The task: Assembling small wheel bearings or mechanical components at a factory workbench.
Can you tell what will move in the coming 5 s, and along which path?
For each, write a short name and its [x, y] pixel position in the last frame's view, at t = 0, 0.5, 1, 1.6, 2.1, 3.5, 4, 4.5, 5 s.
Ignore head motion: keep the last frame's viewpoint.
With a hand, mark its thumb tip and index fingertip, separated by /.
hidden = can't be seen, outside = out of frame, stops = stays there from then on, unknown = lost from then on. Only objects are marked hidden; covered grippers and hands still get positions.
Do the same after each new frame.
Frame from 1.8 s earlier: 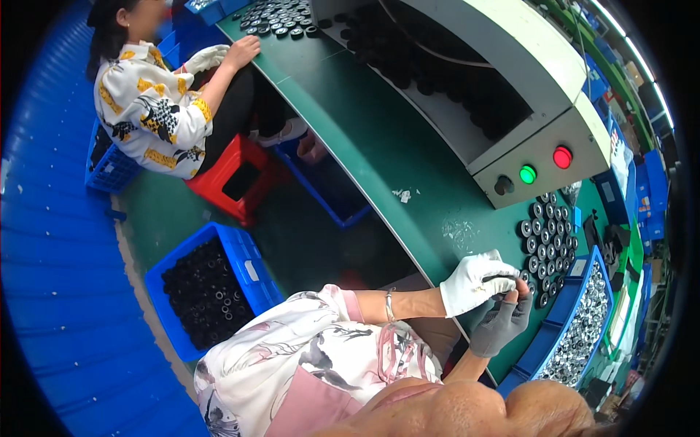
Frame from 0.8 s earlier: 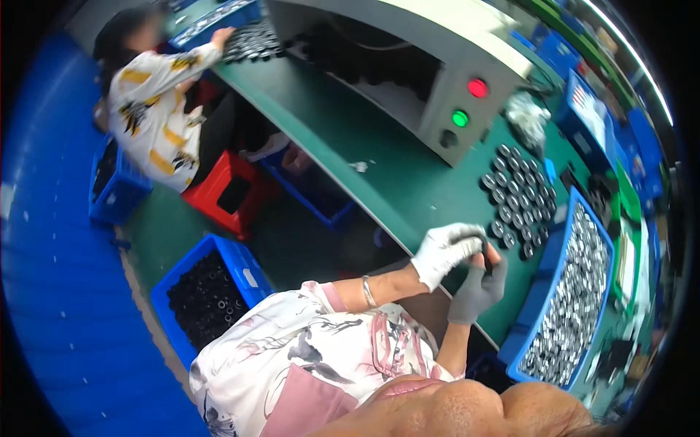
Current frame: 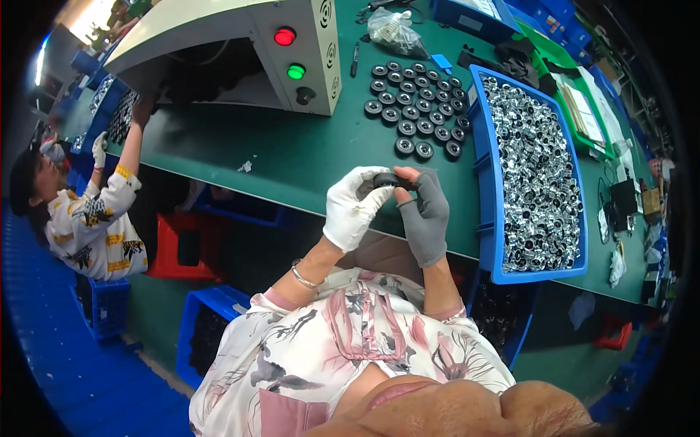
black toy wheel with chrome hub: [386, 180] [378, 204] [383, 204] [389, 199] [380, 212] [379, 191] [385, 194] [392, 202] [393, 206]
left hand: [389, 190]/[386, 174] [379, 207]/[383, 196] [382, 209]/[388, 197] [368, 206]/[383, 191] [372, 207]/[383, 204] [380, 194]/[377, 186] [374, 195]/[382, 186] [376, 199]/[389, 199] [375, 201]/[392, 200]
right hand: [399, 190]/[398, 175] [389, 213]/[386, 197] [394, 218]/[390, 187] [386, 219]/[388, 186] [375, 226]/[378, 190] [389, 205]/[389, 179] [397, 198]/[392, 179] [390, 216]/[391, 185] [383, 223]/[388, 191]

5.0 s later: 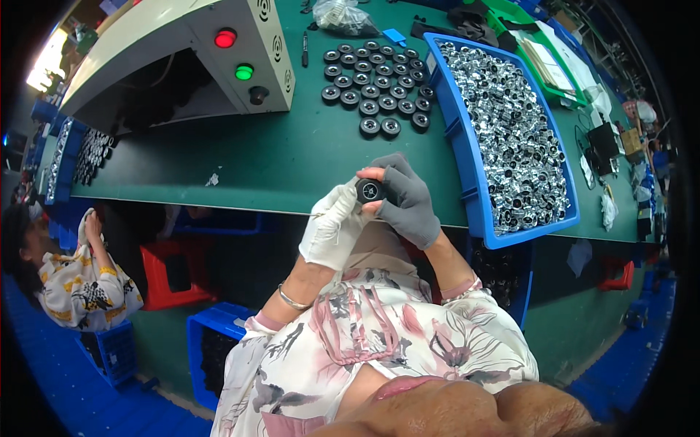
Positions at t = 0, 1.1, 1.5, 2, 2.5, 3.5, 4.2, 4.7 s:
black toy wheel with chrome hub: [370, 191] [377, 187] [384, 184] [375, 187] [373, 178] [375, 178] [377, 185] [379, 184]
left hand: [350, 189]/[367, 185] [387, 201]/[371, 170] [380, 190]/[373, 171] [371, 186]/[368, 174] [366, 179]/[369, 171] [377, 178]/[378, 168] [380, 192]/[371, 162] [380, 192]/[372, 161]
right hand: [362, 210]/[362, 176] [380, 201]/[376, 172] [378, 203]/[377, 165] [381, 196]/[374, 171] [376, 191]/[377, 178] [388, 183]/[385, 173] [383, 183]/[379, 176] [389, 178]/[382, 172]

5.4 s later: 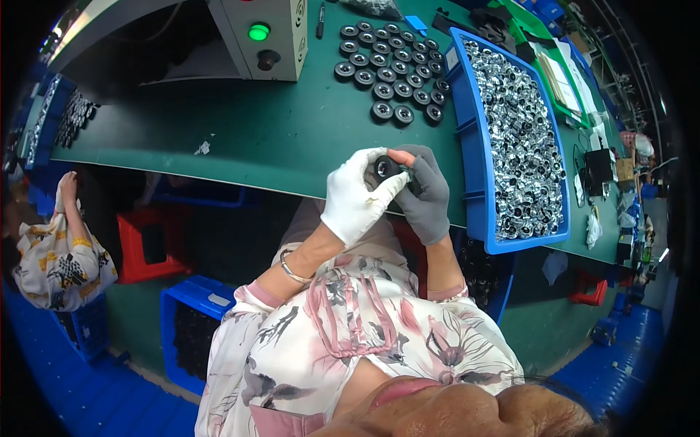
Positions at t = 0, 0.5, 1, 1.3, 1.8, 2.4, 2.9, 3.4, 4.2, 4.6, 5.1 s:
left hand: [400, 180]/[386, 154] [401, 172]/[389, 142] [393, 180]/[385, 144] [393, 183]/[387, 152] [392, 181]/[379, 146] [376, 164]/[379, 153] [382, 166]/[388, 155] [387, 170]/[384, 151] [383, 168]/[385, 151] [401, 178]/[399, 156] [393, 177]/[392, 141]
right hand: [390, 181]/[390, 152] [402, 179]/[400, 149] [401, 174]/[396, 151] [402, 177]/[394, 153] [402, 180]/[393, 155] [399, 170]/[395, 159] [403, 162]/[392, 156] [397, 170]/[392, 159] [389, 185]/[393, 152] [397, 184]/[400, 152] [406, 178]/[406, 157]

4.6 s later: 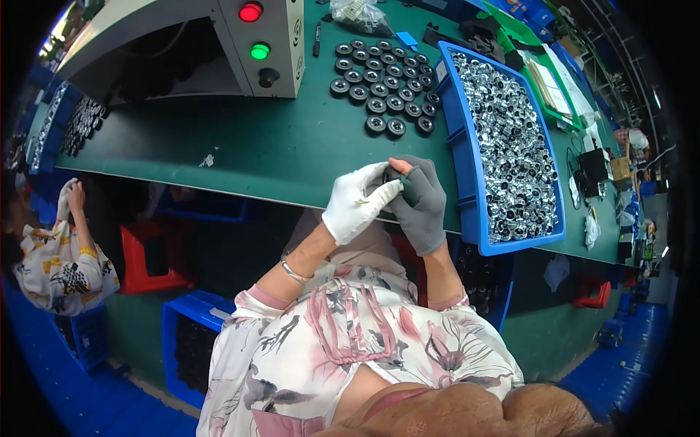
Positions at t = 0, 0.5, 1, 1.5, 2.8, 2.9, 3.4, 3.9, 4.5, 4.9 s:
black toy wheel with chrome hub: [392, 176] [381, 173] [385, 180] [380, 175] [422, 208] [426, 212] [425, 210] [419, 218] [344, 137] [342, 116]
left hand: [396, 186]/[394, 166] [389, 187]/[386, 152] [380, 183]/[381, 167] [369, 174]/[376, 160] [415, 202]/[422, 183] [418, 201]/[426, 186] [405, 185]/[422, 186] [393, 190]/[414, 191] [363, 154]/[359, 126] [334, 125]/[348, 120]
right hand: [392, 192]/[394, 162] [401, 186]/[400, 167] [397, 177]/[389, 175] [386, 180]/[382, 167] [414, 218]/[421, 186] [414, 218]/[421, 187] [412, 215]/[427, 191] [402, 225]/[418, 195] [435, 203]/[433, 167] [350, 130]/[335, 106]

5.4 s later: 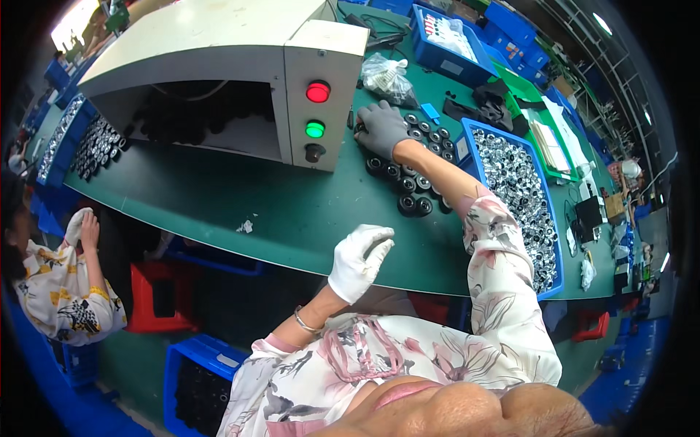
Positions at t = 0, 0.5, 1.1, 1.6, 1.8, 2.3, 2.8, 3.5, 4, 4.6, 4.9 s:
black rubber tire: hidden hidden hidden hidden hidden hidden hidden [297, 195] [379, 248] [396, 256] [398, 253]
chrome wheel hub: hidden hidden hidden hidden hidden hidden hidden [508, 172] [471, 260] [412, 273] [417, 271]
left hand: [386, 242]/[389, 232] [392, 249]/[395, 239] [393, 248]/[395, 241] [335, 217]/[335, 208] [250, 135]/[246, 122] [256, 87]/[256, 68] [258, 93]/[254, 75] [276, 185]/[304, 187] [368, 249]/[380, 244] [387, 253]/[390, 242] [391, 258]/[394, 245]
right hand: [359, 135]/[362, 122] [370, 163]/[367, 132] [389, 208]/[377, 175] [398, 165]/[398, 136] [402, 160]/[404, 130] [519, 184]/[526, 166] [510, 177]/[510, 167] [510, 172]/[513, 167] [479, 267]/[462, 251] [396, 273]/[401, 267] [401, 269]/[406, 265]

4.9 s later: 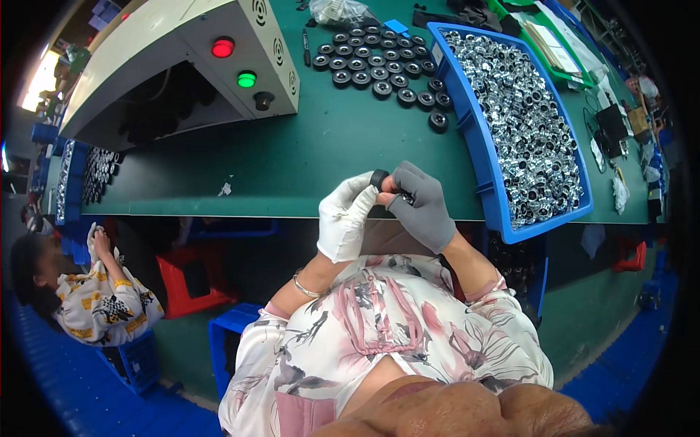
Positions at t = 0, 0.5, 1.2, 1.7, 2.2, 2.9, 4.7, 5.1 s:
black rubber tire: [378, 180] [370, 174] [388, 182] [389, 182] [392, 182] [399, 185] [396, 178] [386, 183]
chrome wheel hub: [404, 198] [410, 174] [405, 184] [398, 192] [402, 189] [405, 188] [396, 181] [387, 188]
left hand: [370, 187]/[374, 173] [362, 175]/[370, 169] [380, 180]/[393, 180] [390, 186]/[398, 179] [395, 185]/[402, 179] [400, 193]/[405, 181] [397, 189]/[384, 168] [391, 188]/[379, 174]
right hand: [384, 198]/[390, 192] [400, 183]/[394, 165] [402, 196]/[408, 172] [404, 200]/[400, 184] [405, 197]/[401, 177] [412, 202]/[412, 184] [402, 190]/[400, 172] [398, 190]/[391, 175]

